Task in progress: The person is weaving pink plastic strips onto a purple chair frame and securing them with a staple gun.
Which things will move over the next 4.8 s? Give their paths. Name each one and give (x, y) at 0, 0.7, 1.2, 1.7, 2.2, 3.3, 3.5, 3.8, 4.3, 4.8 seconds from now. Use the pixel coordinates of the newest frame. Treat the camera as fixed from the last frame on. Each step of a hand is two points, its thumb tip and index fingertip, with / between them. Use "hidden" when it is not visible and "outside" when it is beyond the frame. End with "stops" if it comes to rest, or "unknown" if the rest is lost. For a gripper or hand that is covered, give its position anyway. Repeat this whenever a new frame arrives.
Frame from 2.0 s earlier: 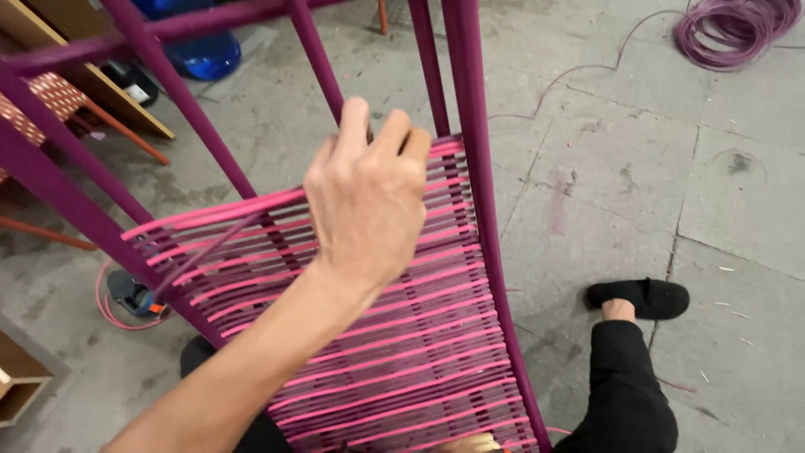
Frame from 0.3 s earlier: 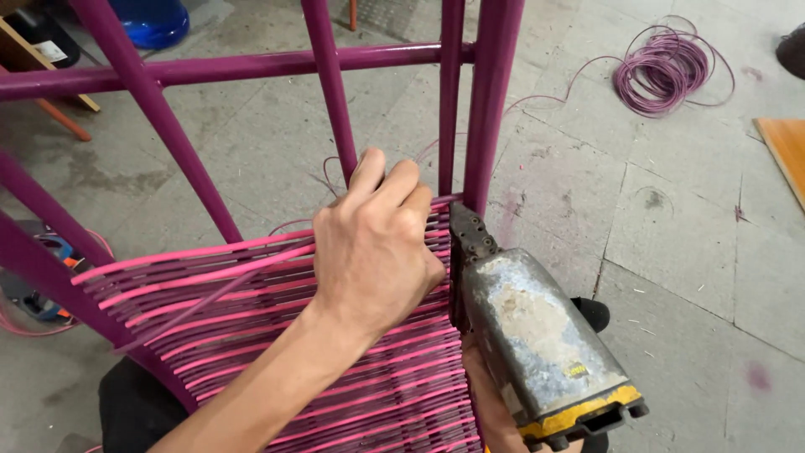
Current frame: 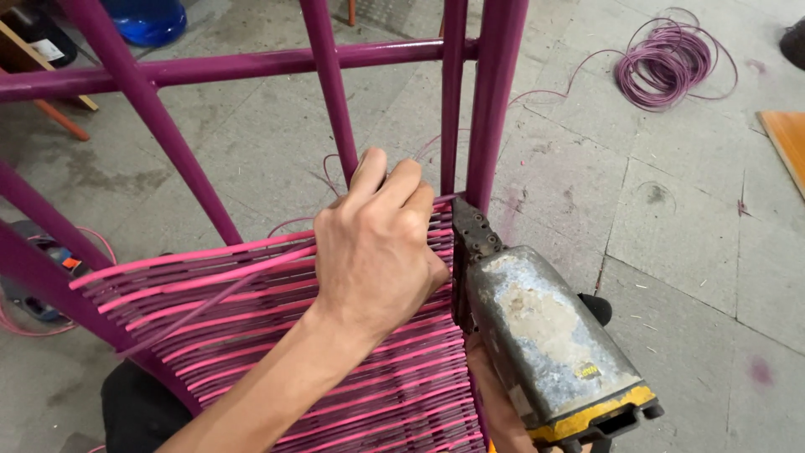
grey and yellow pneumatic staple gun: (543, 330) (545, 327) (498, 370) (423, 448) outside outside stops
short pink plastic strip: (258, 266) (266, 266) (250, 291) (233, 308) (208, 322) hidden hidden (178, 334) (201, 342) (209, 334)
purple plastic strip: (208, 303) (213, 306) (187, 344) (190, 349) (154, 371) (161, 352) (168, 343) (156, 313) (175, 320) (176, 328)
left hand: (421, 246)/(414, 224) (417, 248)/(412, 230) (409, 241)/(416, 229) (434, 223)/(384, 227) (424, 227)/(361, 230) (328, 240)/(333, 227) (335, 230)/(337, 223) (327, 223)/(336, 216) (324, 229)/(338, 215) (333, 228)/(341, 214)
right hand: (475, 394)/(461, 385) (485, 343)/(499, 308) (461, 429)/(473, 397) unknown

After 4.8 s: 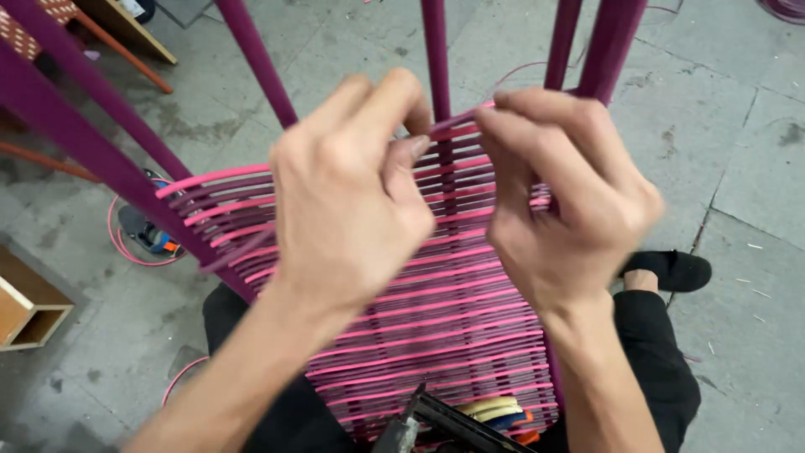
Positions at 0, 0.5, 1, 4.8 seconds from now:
grey and yellow pneumatic staple gun: (434, 428) (434, 428) (434, 428) (444, 397)
short pink plastic strip: (274, 260) (282, 251) (270, 249) (231, 264)
purple plastic strip: (241, 250) (251, 231) (244, 230) (194, 253)
left hand: (406, 148)/(419, 125) (437, 133)/(440, 112) (410, 130)/(427, 106) (384, 166)/(383, 150)
right hand: (511, 123)/(498, 111) (516, 127)/(485, 110) (531, 133)/(477, 108) (442, 430)/(469, 381)

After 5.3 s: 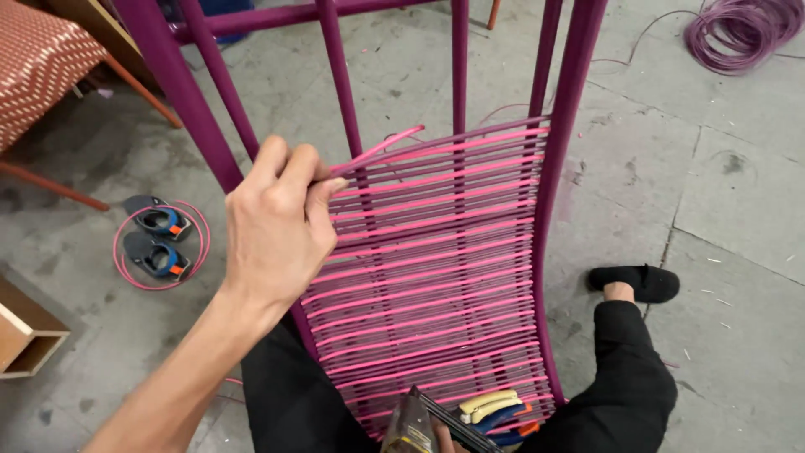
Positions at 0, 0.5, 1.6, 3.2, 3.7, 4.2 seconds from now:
grey and yellow pneumatic staple gun: (426, 381) (399, 419) (366, 335) hidden hidden (474, 284)
short pink plastic strip: (371, 152) (404, 139) hidden hidden hidden hidden
purple plastic strip: (365, 164) (392, 152) (353, 124) (161, 172) (157, 170) (148, 175)
left hand: (330, 175)/(318, 173) (378, 150)/(357, 137) (296, 160)/(336, 118) (294, 146)/(300, 134) (295, 143)/(292, 137) (298, 143)/(291, 138)

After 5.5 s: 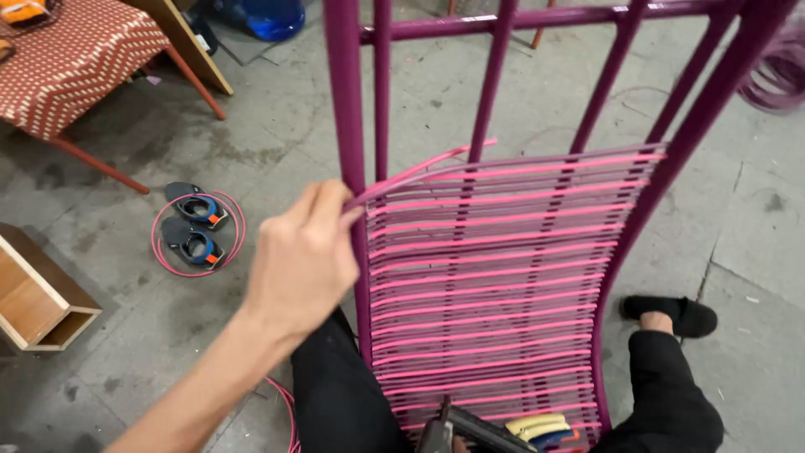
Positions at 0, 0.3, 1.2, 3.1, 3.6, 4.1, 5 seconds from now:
grey and yellow pneumatic staple gun: (460, 416) (435, 441) (410, 379) hidden (450, 275) (414, 270) (411, 262)
short pink plastic strip: (421, 167) (410, 166) (322, 202) (389, 161) (346, 165) (337, 166) (341, 141)
purple plastic strip: (384, 193) (363, 197) (306, 192) (304, 276) (287, 278) (280, 279) (277, 257)
left hand: (344, 211)/(341, 202) (354, 198)/(338, 191) (313, 196)/(301, 148) (349, 188)/(338, 190) (361, 213)/(322, 190) (344, 215)/(318, 194) (322, 186)/(314, 181)

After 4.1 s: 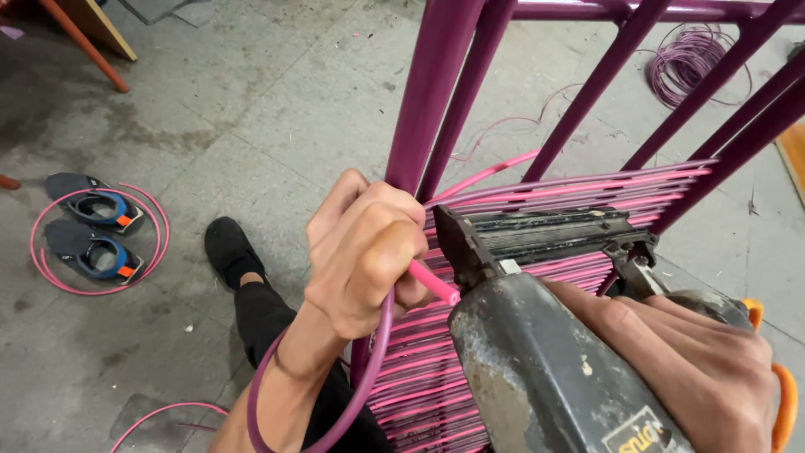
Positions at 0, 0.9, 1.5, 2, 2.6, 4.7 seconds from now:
grey and yellow pneumatic staple gun: (566, 340) (538, 319) (557, 331) (550, 327) (543, 319) outside
short pink plastic strip: (443, 196) (452, 163) (454, 175) (453, 175) (461, 165) (457, 332)
purple plastic strip: (375, 359) (368, 328) (372, 340) (376, 337) (375, 338) (396, 336)
left hand: (449, 261)/(420, 236) (421, 224)/(411, 217) (442, 235)/(413, 217) (447, 249)/(416, 221) (439, 240)/(414, 218) (386, 377)/(402, 337)
right hand: (564, 370)/(570, 272) (541, 356)/(536, 258) (562, 370)/(566, 260) (570, 376)/(566, 262) (563, 373)/(555, 263) outside/(511, 450)

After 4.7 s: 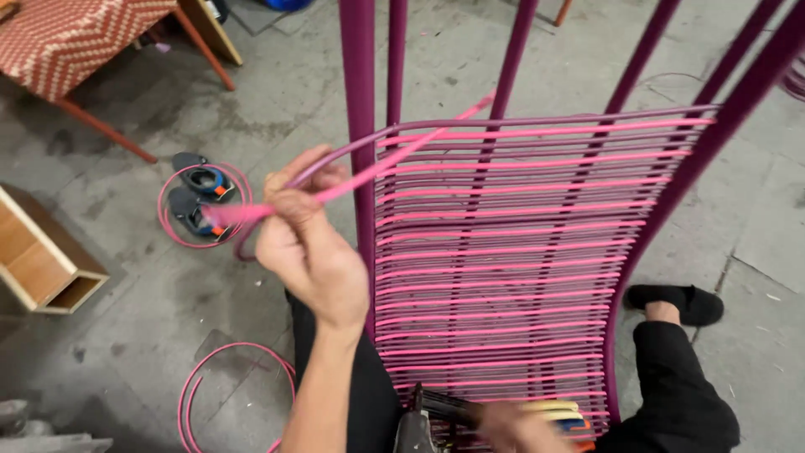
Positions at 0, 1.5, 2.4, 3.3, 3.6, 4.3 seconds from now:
yellow-handled shears: (551, 411) (511, 294) (406, 201) (496, 334) (523, 377) outside
short pink plastic strip: (358, 180) (325, 160) (305, 149) (323, 214) (366, 216) (417, 366)
purple plastic strip: (308, 170) (257, 188) (245, 167) (284, 70) (396, 57) (369, 247)
left hand: (294, 188)/(321, 181) (339, 147)/(350, 145) (317, 131)/(325, 124) (305, 137)/(329, 133) (387, 136)/(356, 153) (400, 270)/(387, 289)
right hand: (508, 421)/(506, 402) (523, 312)/(509, 310) (438, 209)/(434, 242) (488, 354)/(500, 351) (523, 397)/(530, 363) (529, 273)/(543, 229)

